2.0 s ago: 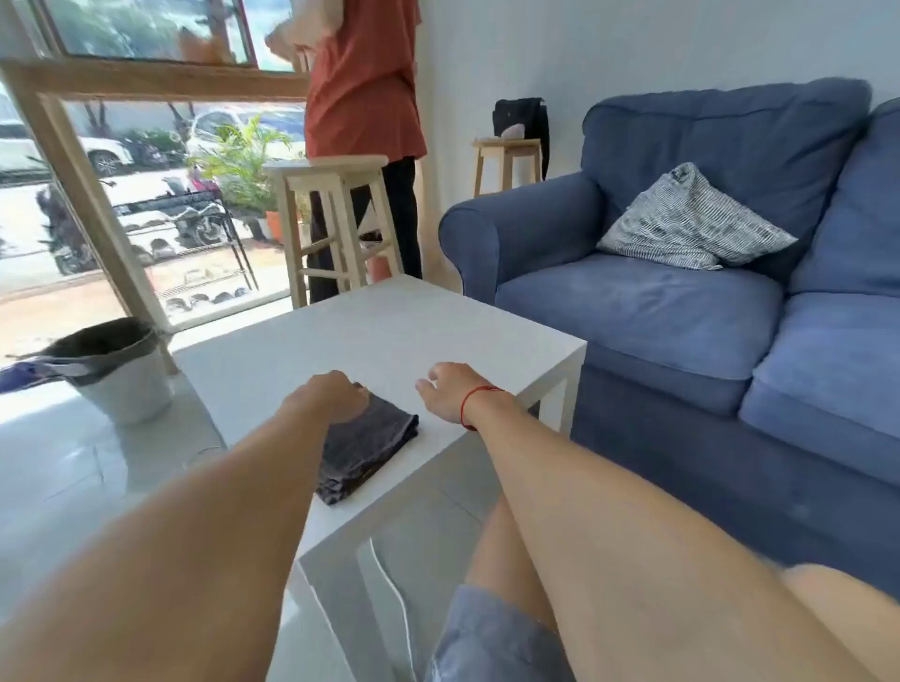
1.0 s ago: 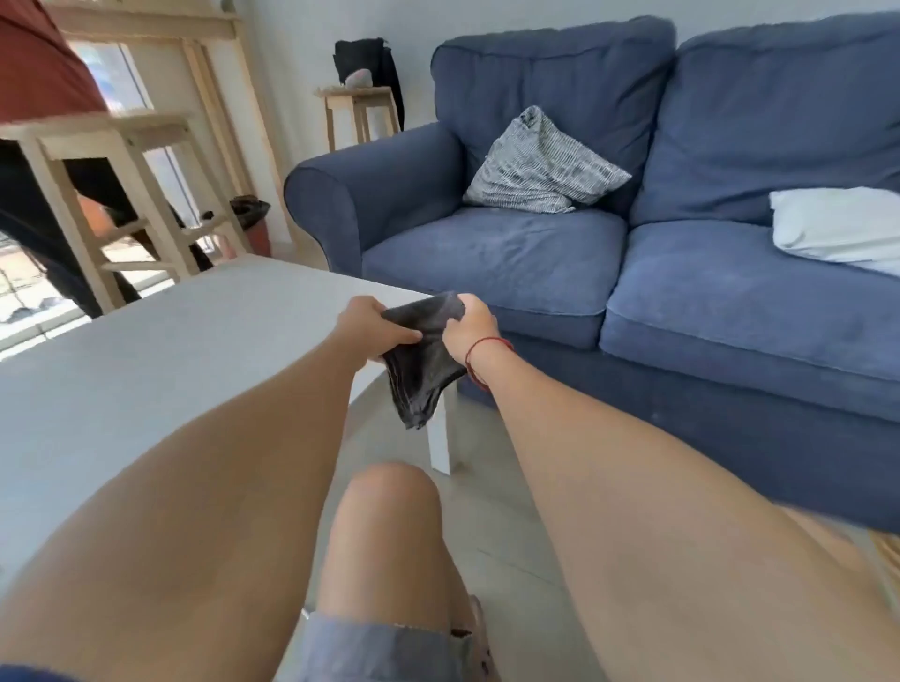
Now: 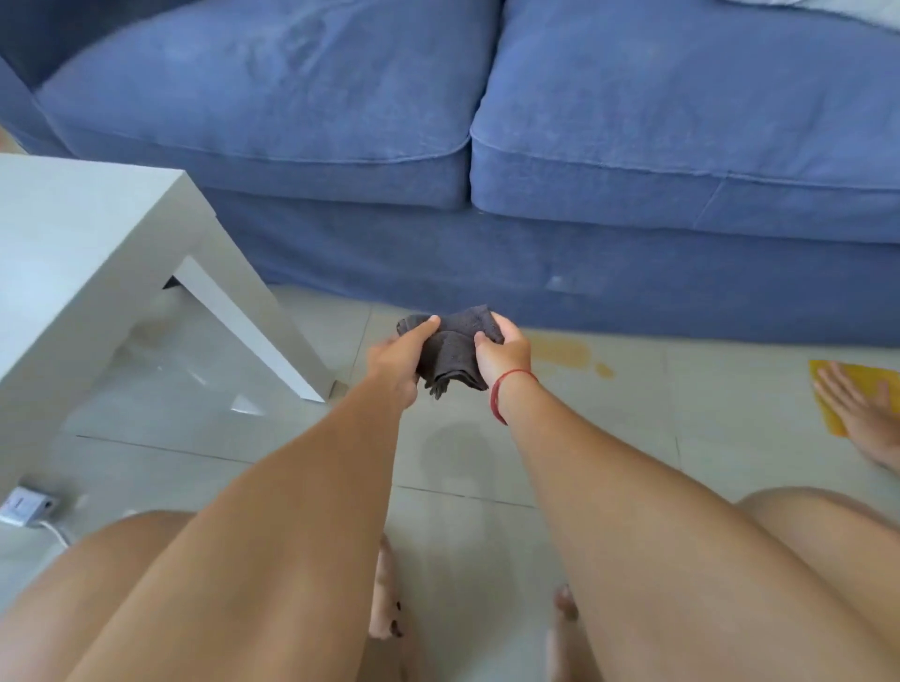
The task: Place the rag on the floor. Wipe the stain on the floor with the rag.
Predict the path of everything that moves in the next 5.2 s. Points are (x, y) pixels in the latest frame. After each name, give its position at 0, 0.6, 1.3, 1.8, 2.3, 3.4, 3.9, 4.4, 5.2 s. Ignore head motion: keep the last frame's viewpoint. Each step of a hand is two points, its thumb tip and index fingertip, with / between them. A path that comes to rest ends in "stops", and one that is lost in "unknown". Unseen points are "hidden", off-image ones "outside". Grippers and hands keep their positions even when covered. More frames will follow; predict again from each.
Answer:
dark gray folded rag: (451, 347) (452, 403) (456, 408) (452, 383) (474, 395) (440, 357) (485, 367) (439, 374) (502, 361)
left hand: (443, 322)/(432, 338) (430, 387)/(423, 371) (407, 375)/(388, 355) (403, 369)/(389, 347) (399, 368)/(384, 346) (396, 368)/(382, 347) (396, 368)/(382, 347) (397, 367)/(382, 348) (445, 357)/(436, 337)
right hand: (481, 337)/(481, 317) (476, 384)/(481, 364) (423, 404)/(451, 373) (430, 373)/(448, 350) (453, 390)/(464, 368) (417, 353)/(421, 335) (462, 362)/(469, 342) (418, 376)/(423, 354) (482, 356)/(491, 336)

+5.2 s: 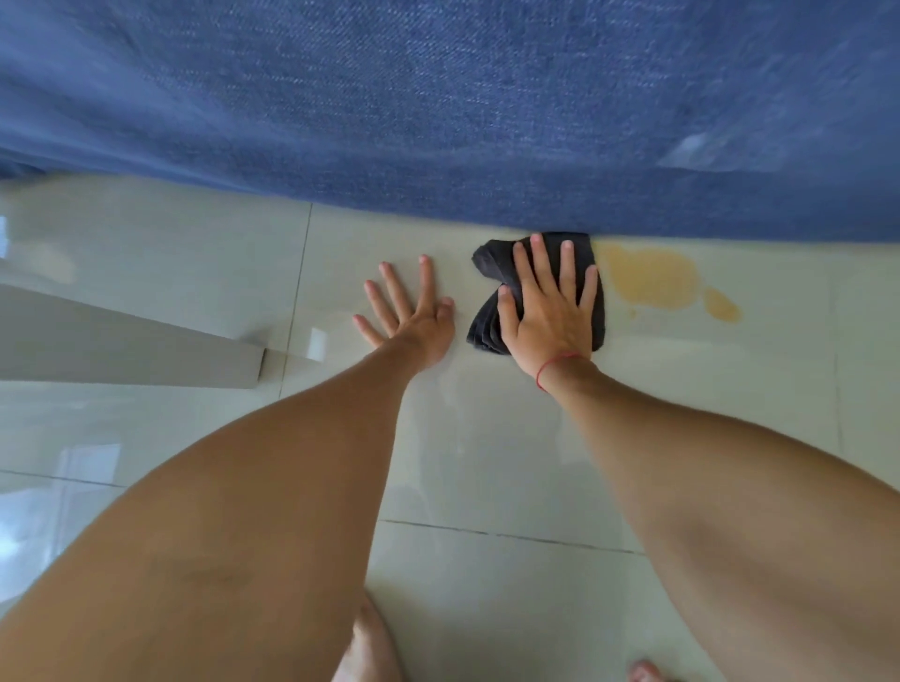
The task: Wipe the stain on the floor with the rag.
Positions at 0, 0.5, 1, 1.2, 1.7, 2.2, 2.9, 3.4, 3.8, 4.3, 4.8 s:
dark gray folded rag: (540, 293) (582, 306) (560, 360) (596, 337) (544, 340) (536, 299) (615, 290) (676, 316) (602, 292) (711, 311) (658, 338)
left hand: (443, 297)/(425, 258) (444, 299)/(425, 260) (443, 297)/(425, 259) (443, 297)/(426, 259) (445, 295)/(426, 258) (443, 296)/(425, 258) (518, 284)/(494, 243) stops
right hand: (508, 291)/(522, 250) (551, 301)/(565, 260) (535, 367)/(535, 323) (565, 333)/(578, 291) (518, 347)/(519, 305) (503, 302)/(517, 262) (584, 283)/(605, 244) (648, 304)/(670, 263) (568, 290)/(579, 250) (683, 295)/(716, 260) (630, 337)/(641, 297)

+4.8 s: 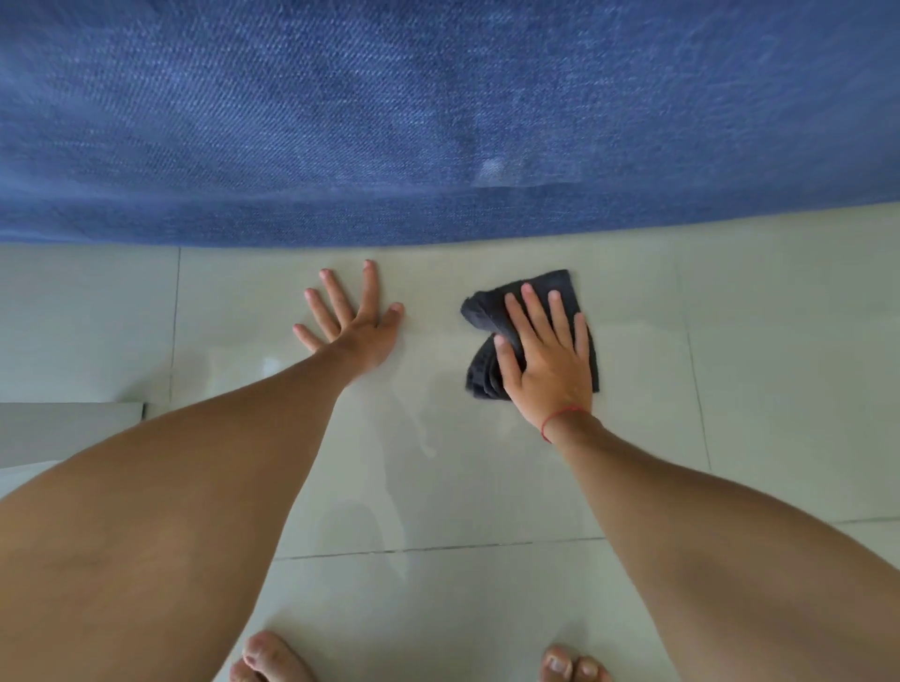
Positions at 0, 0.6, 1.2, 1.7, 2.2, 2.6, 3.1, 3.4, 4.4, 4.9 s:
dark gray folded rag: (532, 336) (483, 282) (545, 293) (397, 347) (442, 296) (374, 362) (436, 319) (321, 341) (389, 329) (391, 327)
left hand: (398, 303)/(371, 263) (399, 304)/(372, 264) (396, 301)/(369, 263) (292, 335)/(266, 300) (293, 337)/(267, 303) (283, 344)/(266, 304) (239, 368)/(217, 332) (236, 369)/(217, 331) (280, 359)/(245, 328) (374, 316)/(331, 303)
right hand: (505, 339)/(514, 299) (448, 278)/(458, 241) (510, 276)/(535, 239) (360, 368)/(358, 324) (406, 292)/(423, 250) (341, 385)/(333, 341) (400, 315)/(420, 271) (280, 357)/(288, 310) (348, 330)/(372, 283) (399, 309)/(445, 304)

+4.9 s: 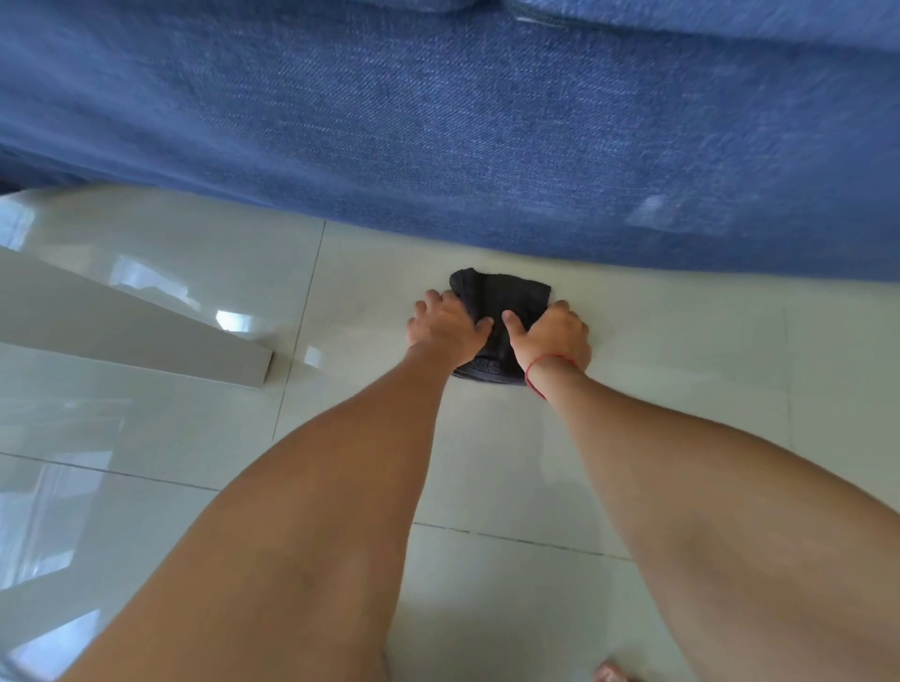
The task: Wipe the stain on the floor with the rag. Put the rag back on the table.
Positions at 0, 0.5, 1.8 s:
dark gray folded rag: (499, 325) (499, 422) hidden
left hand: (489, 312)/(447, 295) (487, 420)/(452, 396) unknown
right hand: (512, 310)/(551, 314) (496, 416)/(535, 426) unknown

